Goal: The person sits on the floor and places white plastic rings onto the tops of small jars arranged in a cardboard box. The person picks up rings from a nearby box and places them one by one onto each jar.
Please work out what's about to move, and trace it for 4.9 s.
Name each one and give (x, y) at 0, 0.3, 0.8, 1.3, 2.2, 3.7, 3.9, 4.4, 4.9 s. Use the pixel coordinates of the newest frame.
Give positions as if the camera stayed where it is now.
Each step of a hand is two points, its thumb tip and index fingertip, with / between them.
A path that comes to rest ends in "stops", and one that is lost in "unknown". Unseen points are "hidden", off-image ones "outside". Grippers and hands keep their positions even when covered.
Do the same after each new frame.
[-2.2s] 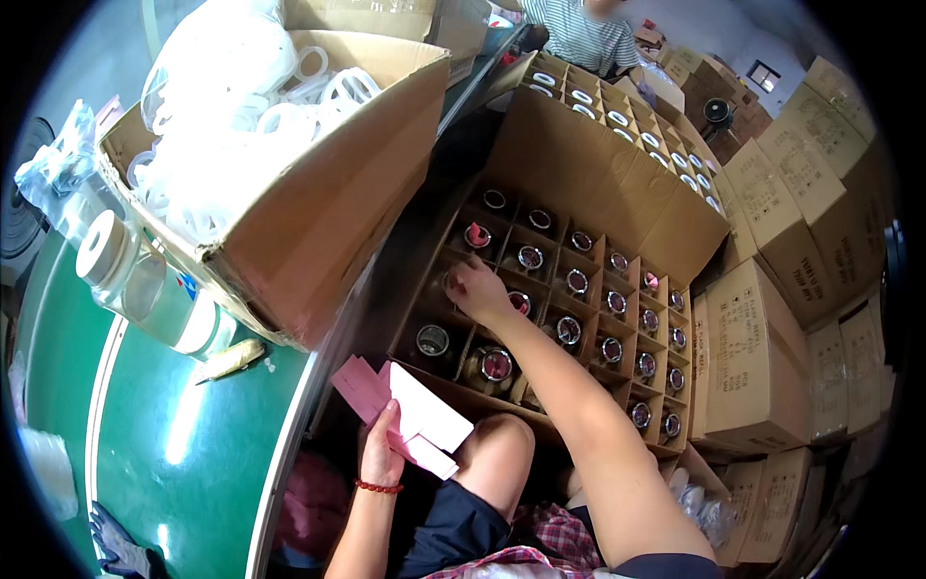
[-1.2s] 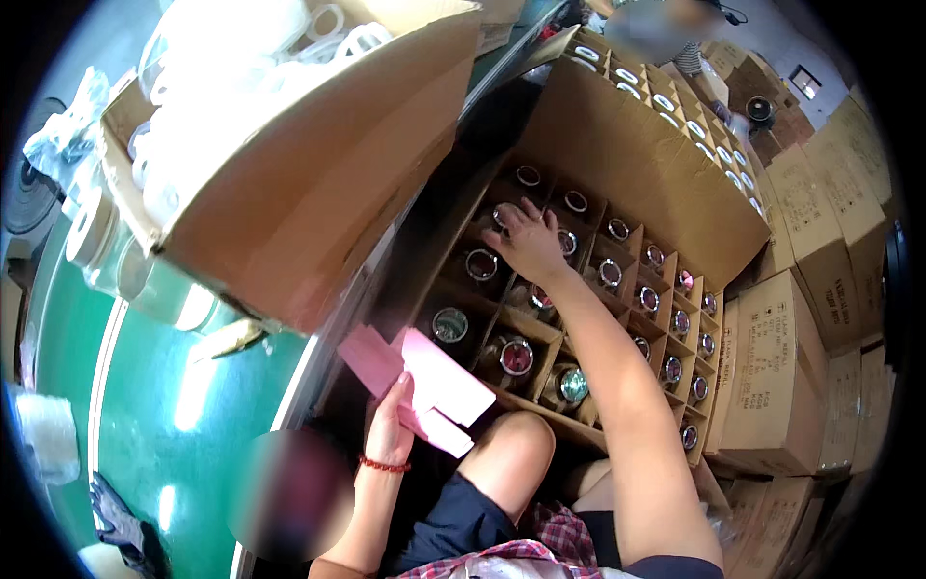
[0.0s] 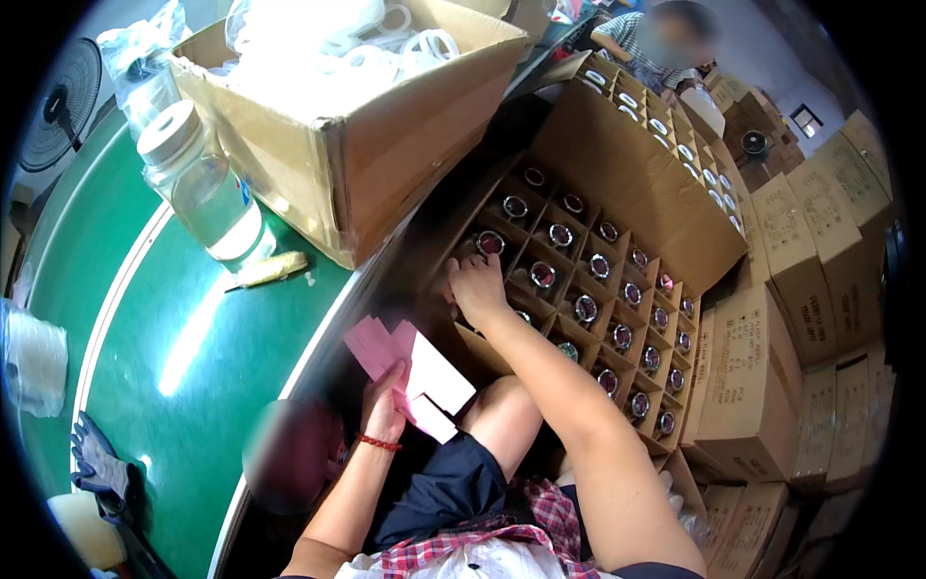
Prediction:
pink paper slip: hidden hidden hidden (459, 383) (556, 334) (563, 358) stops
left hand: (398, 366)/(395, 354) (398, 366)/(397, 356) (401, 361)/(402, 351) (435, 379)/(432, 362) (266, 430)/(263, 426) (301, 139)/(293, 66) (310, 107)/(304, 22) (298, 131)/(312, 96) (294, 65)/(304, 33)
right hand: (455, 286)/(455, 272) (442, 319)/(463, 283) (445, 336)/(460, 322) (466, 381)/(473, 384) (564, 342)/(562, 339) (575, 385)/(580, 371) (585, 389)/(589, 379) (586, 383)/(587, 377) (595, 383)/(595, 377)

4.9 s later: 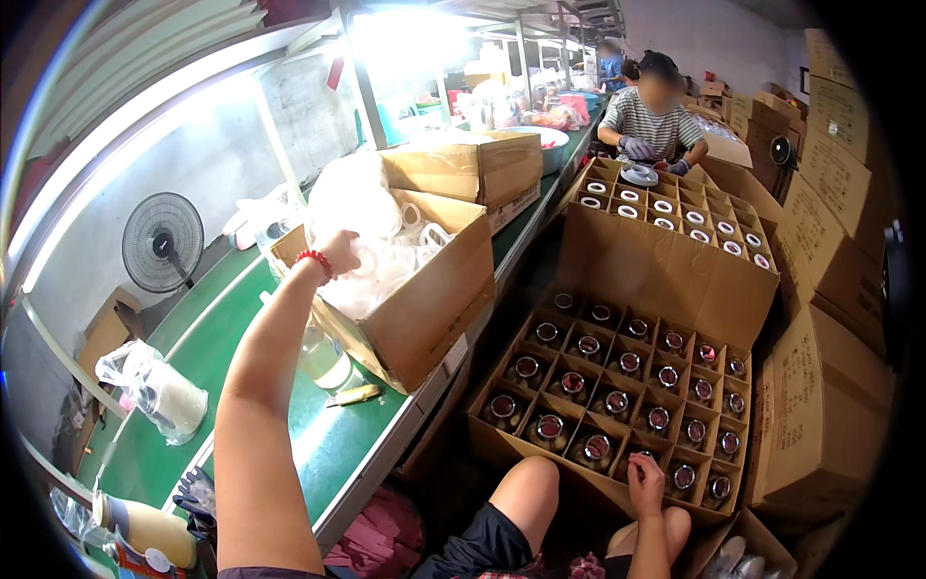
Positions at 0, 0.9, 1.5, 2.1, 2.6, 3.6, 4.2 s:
bunch of white plastic rings: (362, 261) (603, 344) (643, 385) (644, 378) (653, 384) (653, 397) (657, 399)
white plastic ring: hidden hidden (721, 390) (736, 367) (738, 358) stops
left hand: (356, 261)/(358, 234) (596, 342)/(606, 334) (646, 383)/(646, 376) (641, 375)/(645, 373) (651, 385)/(657, 383) (655, 394)/(658, 390) (659, 396)/(663, 390)
right hand: (634, 465)/(634, 460) (650, 382)/(660, 360) (721, 399)/(721, 390) (737, 380)/(736, 373) (699, 378)/(702, 362) (738, 420)/(741, 415) (736, 421)/(735, 410)

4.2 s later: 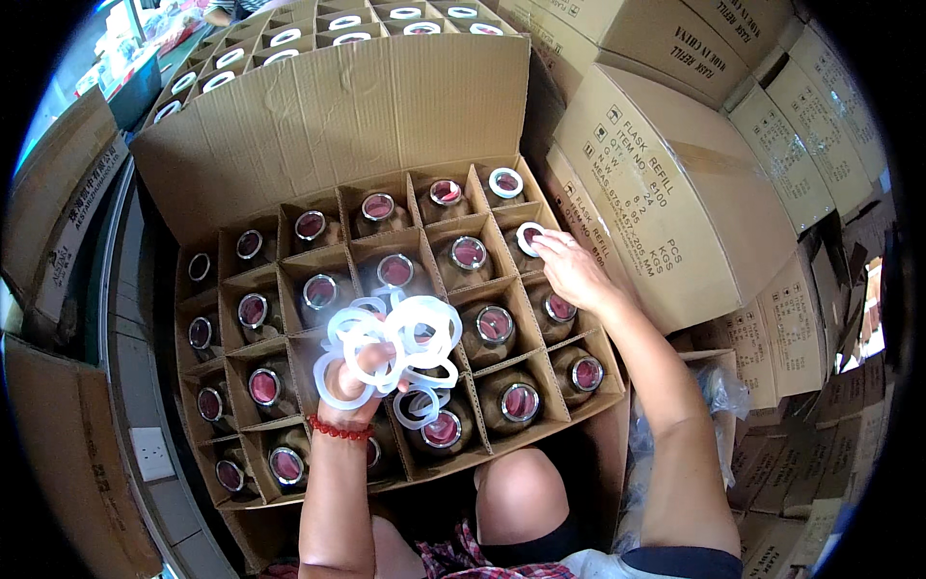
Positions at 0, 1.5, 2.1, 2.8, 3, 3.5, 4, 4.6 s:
bunch of white plastic rings: (388, 347) (405, 363) (404, 363) (402, 368) (403, 367) (403, 364) stops
left hand: (386, 349)/(389, 319) (403, 369)/(412, 338) (396, 369)/(408, 333) (392, 370)/(406, 332) (399, 369)/(407, 332) (404, 367)/(408, 330) stops
right hand: (547, 262)/(536, 246) (565, 325)/(566, 311) (565, 306)/(568, 293) (568, 302)/(569, 292) (564, 306)/(562, 291) (536, 260)/(533, 236) (528, 253)/(526, 242) (523, 273)/(512, 246)

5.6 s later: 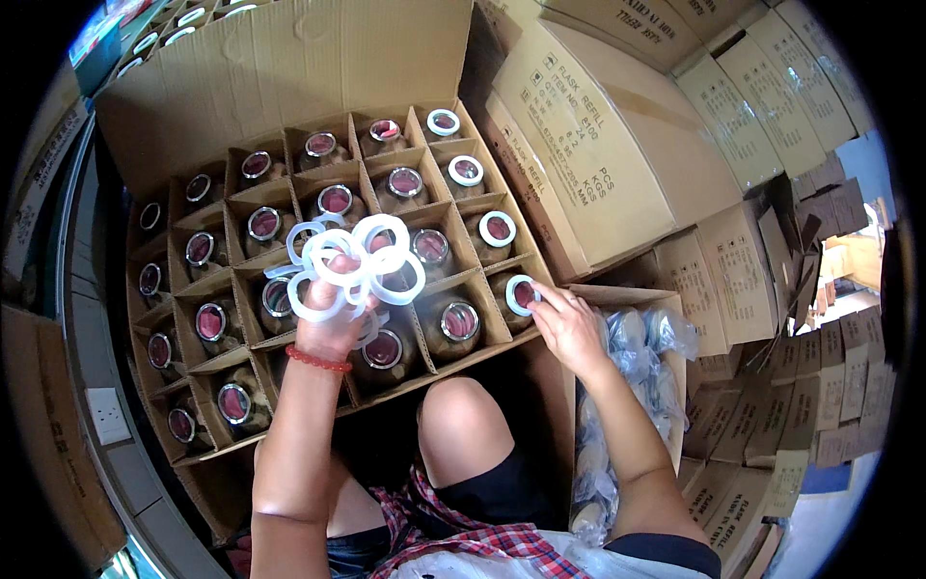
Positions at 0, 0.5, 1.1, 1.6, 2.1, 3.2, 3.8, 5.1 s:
bunch of white plastic rings: (352, 268) (345, 266) (348, 265) (349, 267) (351, 268) (325, 259) (314, 258) (337, 269)
white plastic ring: hidden hidden hidden hidden hidden (395, 317) (464, 319) (453, 321)
left hand: (347, 254)/(362, 238) (334, 253)/(354, 233) (337, 253)/(354, 231) (341, 254)/(358, 235) (348, 257)/(358, 236) (334, 251)/(338, 232) (319, 247)/(325, 228) (359, 256)/(354, 243)
right hand: (538, 312)/(537, 302) (549, 314)/(547, 300) (523, 304)/(528, 296) (534, 311)/(527, 297) (527, 311)/(519, 294) (407, 333)/(410, 319) (481, 344)/(475, 329) (448, 236)/(440, 221)

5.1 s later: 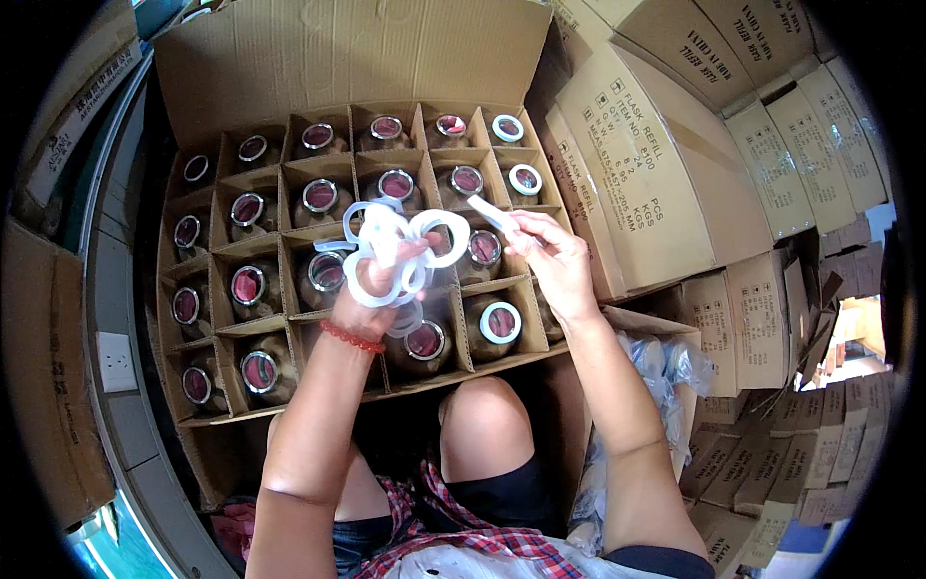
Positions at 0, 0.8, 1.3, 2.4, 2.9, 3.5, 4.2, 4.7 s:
bunch of white plastic rings: (398, 253) (393, 248) (381, 246) (354, 239) stops
white plastic ring: (493, 214) (484, 246) stops
white plastic ring: hidden hidden (433, 226) (469, 180) stops
left hand: (424, 244)/(418, 231) (410, 240)/(409, 227) (407, 229)/(408, 230) (371, 219)/(372, 215) (370, 218)/(370, 216) (366, 220)/(369, 214) stops
right hand: (512, 240)/(505, 224) (490, 260)/(485, 236) (464, 230)/(454, 210) (469, 179)/(468, 176) (482, 172)/(481, 162) (480, 202)/(473, 189) (481, 202)/(468, 186) (503, 204)/(493, 189)

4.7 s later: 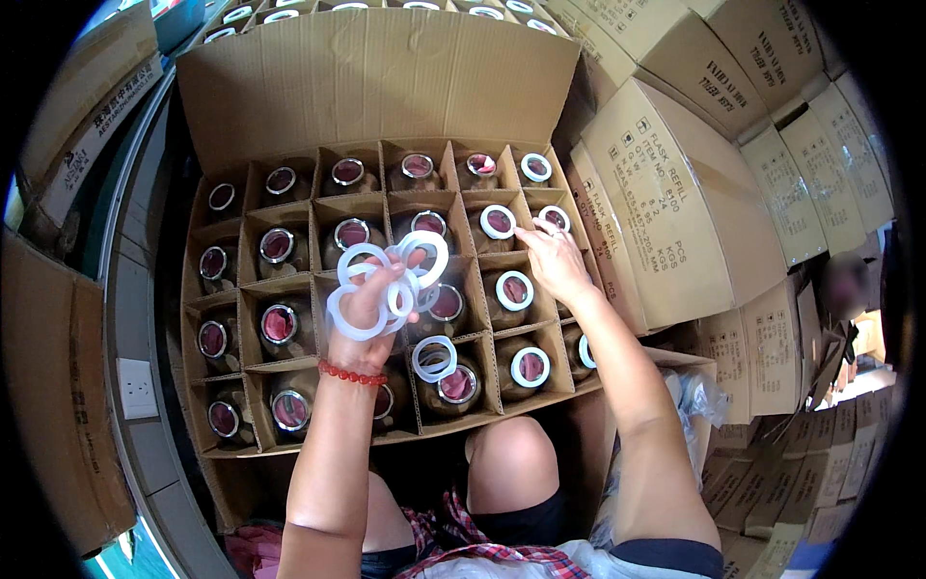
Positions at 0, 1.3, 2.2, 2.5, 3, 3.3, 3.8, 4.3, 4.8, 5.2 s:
bunch of white plastic rings: (385, 284) (377, 285) (364, 284) (367, 283) (366, 285) (363, 282) (339, 285) (336, 286) (325, 281) (303, 279)
white plastic ring: hidden (519, 192) (482, 164) (480, 163) (479, 162) (480, 164) stops
left hand: (398, 267)/(400, 260) (379, 272)/(385, 261) (374, 268)/(379, 258) (375, 266)/(381, 258) (371, 265)/(379, 257) (372, 263)/(378, 256) (354, 254)/(358, 250) (352, 252)/(356, 248) (335, 249)/(335, 242) (306, 244)/(310, 242)
right hand: (531, 245)/(521, 231) (526, 188)/(520, 184) (501, 185)/(488, 173) (502, 187)/(483, 171) (482, 177)/(485, 172) (490, 186)/(484, 179) (429, 167)/(427, 167) (445, 178)/(436, 168) (449, 168)/(439, 156) (430, 160)/(437, 154)

